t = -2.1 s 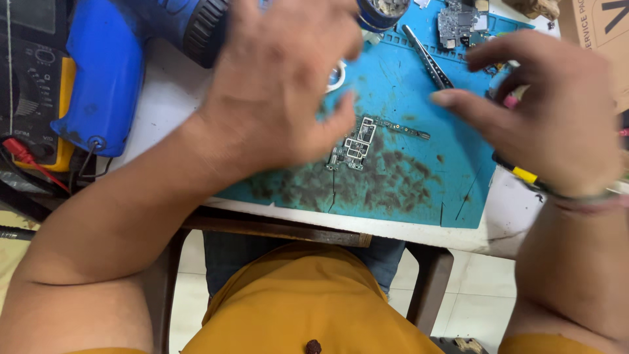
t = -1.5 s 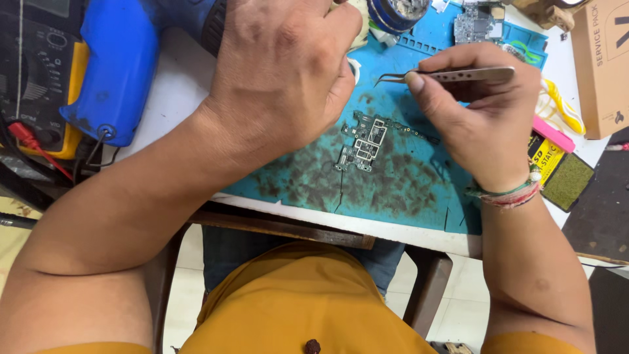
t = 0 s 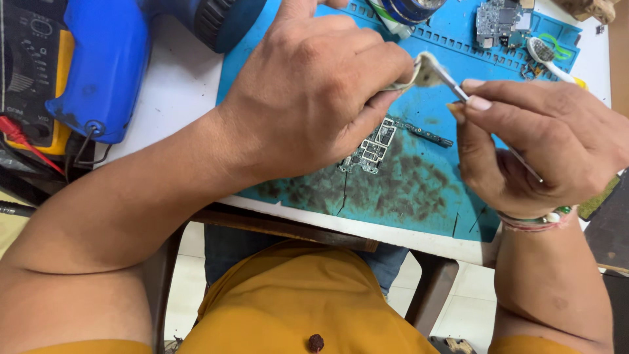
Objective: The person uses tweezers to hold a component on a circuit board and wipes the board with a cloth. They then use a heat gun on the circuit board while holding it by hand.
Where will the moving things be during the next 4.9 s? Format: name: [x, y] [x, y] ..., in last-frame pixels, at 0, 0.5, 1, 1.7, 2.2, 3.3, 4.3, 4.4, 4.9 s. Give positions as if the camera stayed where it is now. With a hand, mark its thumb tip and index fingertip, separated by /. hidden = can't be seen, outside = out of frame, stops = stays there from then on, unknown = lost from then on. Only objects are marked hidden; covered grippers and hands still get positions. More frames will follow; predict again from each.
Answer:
curved metal tweezers: [484, 116] [515, 84] [480, 106] [463, 104] [461, 104] [465, 110] [467, 113] stops
stained pale yellow cloth: [418, 74] [449, 84] [425, 153] stops
left hand: [386, 94]/[390, 82] [389, 166]/[446, 129] [363, 174]/[353, 121] [361, 167]/[352, 127] [360, 169]/[347, 129] [367, 173]/[354, 133] stops
right hand: [473, 105]/[487, 103] [505, 82]/[531, 79] [447, 116]/[464, 112] [434, 116]/[445, 106] [432, 116]/[443, 105] [434, 124]/[440, 115] [438, 128]/[442, 118] [441, 125]/[445, 116] [439, 122]/[445, 113]

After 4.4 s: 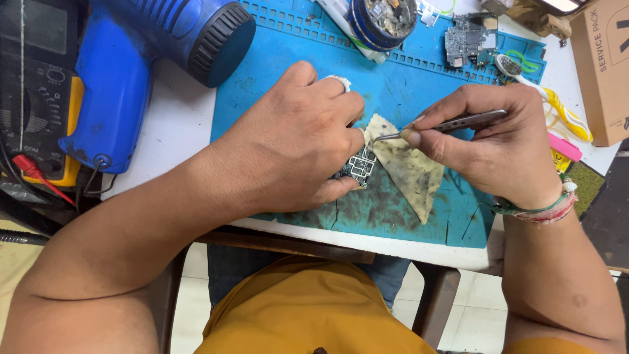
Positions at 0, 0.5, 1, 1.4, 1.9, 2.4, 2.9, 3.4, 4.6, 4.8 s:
curved metal tweezers: [442, 127] [442, 125] [443, 129] [439, 129] [443, 129] [441, 129] [441, 129] [438, 131] [528, 92] [499, 111]
stained pale yellow cloth: [409, 167] [409, 167] [409, 167] [409, 167] [409, 167] [409, 167] [409, 167] [409, 167] [416, 63] [416, 67]
green L-shaped circuit board with silver frames: [361, 164] [361, 163] [361, 164] [360, 163] [362, 163] [362, 163] [360, 163] [359, 163] [364, 162] [376, 140]
left hand: [351, 188]/[339, 151] [351, 188]/[338, 150] [350, 188]/[337, 150] [351, 186]/[339, 147] [349, 185]/[335, 149] [348, 183]/[337, 148] [347, 182]/[337, 147] [346, 182]/[334, 148] [356, 190]/[336, 147] [372, 176]/[369, 105]
right hand: [420, 141]/[422, 131] [417, 137]/[422, 128] [416, 141]/[422, 131] [414, 142]/[421, 131] [415, 140]/[422, 129] [412, 140]/[422, 132] [413, 139]/[421, 132] [412, 142]/[419, 131] [520, 85]/[520, 80] [487, 101]/[496, 90]

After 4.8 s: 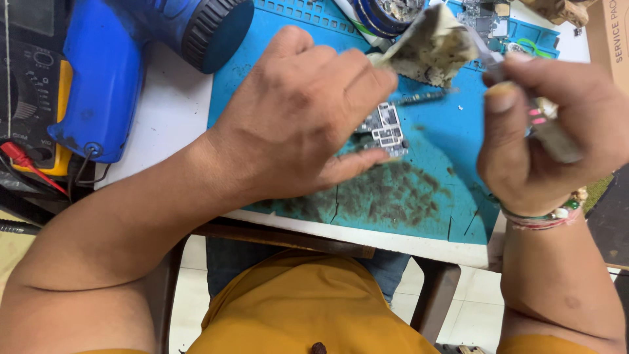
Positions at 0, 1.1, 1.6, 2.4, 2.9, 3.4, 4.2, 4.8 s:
curved metal tweezers: [521, 98] [485, 77] [502, 85] [461, 117] stops
stained pale yellow cloth: [432, 49] [408, 41] [421, 27] stops
green L-shaped circuit board with silver frames: [387, 128] [393, 126] [387, 137] [370, 144] stops
left hand: [381, 166]/[381, 89] [369, 172]/[383, 115] [363, 168]/[385, 111] [348, 173]/[352, 117] [352, 173]/[359, 117] stops
right hand: [509, 87]/[519, 75] [459, 70]/[452, 60] [443, 95]/[451, 74] [415, 128]/[424, 125] [410, 126]/[421, 121] [408, 126]/[418, 121] [411, 124]/[422, 121] [413, 123]/[422, 120]

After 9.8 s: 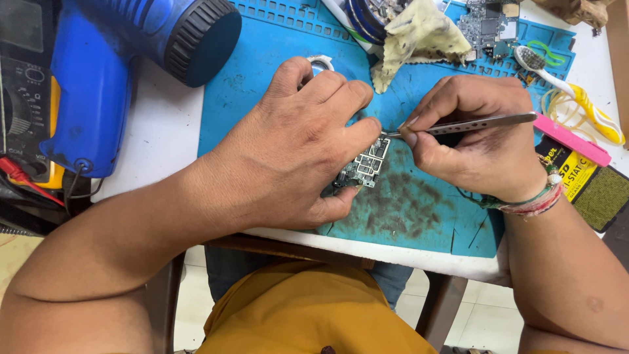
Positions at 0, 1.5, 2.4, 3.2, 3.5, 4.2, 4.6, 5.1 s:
curved metal tweezers: [459, 127] [459, 127] [458, 128] [458, 128] [460, 137] [451, 142] stops
left hand: [349, 195]/[363, 135] [352, 192]/[360, 135] [353, 192]/[359, 137] [352, 190]/[351, 131] stops
right hand: [411, 134]/[423, 132] [411, 132]/[422, 130] [411, 132]/[420, 127] [418, 125]/[427, 108] [422, 144]/[423, 125] [413, 154]/[413, 139] stops

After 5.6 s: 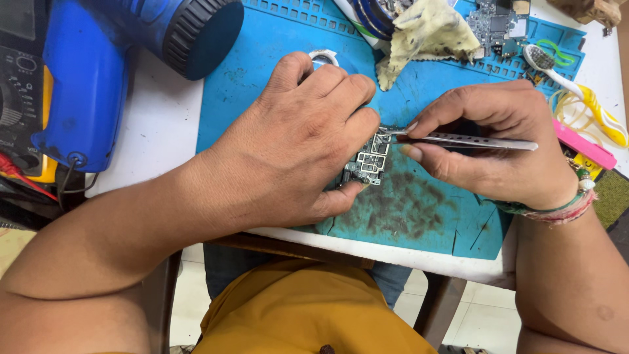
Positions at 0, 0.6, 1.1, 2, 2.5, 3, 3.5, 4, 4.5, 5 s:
curved metal tweezers: [462, 140] [460, 141] [461, 139] [463, 142] [461, 143] [462, 140] [463, 141] [488, 134] [478, 148] [549, 110]
left hand: [355, 189]/[357, 130] [356, 189]/[357, 131] [357, 190]/[358, 130] [356, 190]/[359, 130] [357, 191]/[360, 129] [356, 191]/[359, 130] [357, 190]/[358, 130] [352, 187]/[368, 131] [383, 166]/[375, 138] [378, 178]/[348, 139]
right hand: [417, 152]/[421, 138] [417, 155]/[420, 139] [418, 154]/[422, 138] [417, 154]/[419, 141] [416, 155]/[419, 141] [416, 154]/[421, 140] [419, 153]/[421, 142] [439, 141]/[448, 129] [430, 152]/[442, 135] [490, 106]/[502, 97]

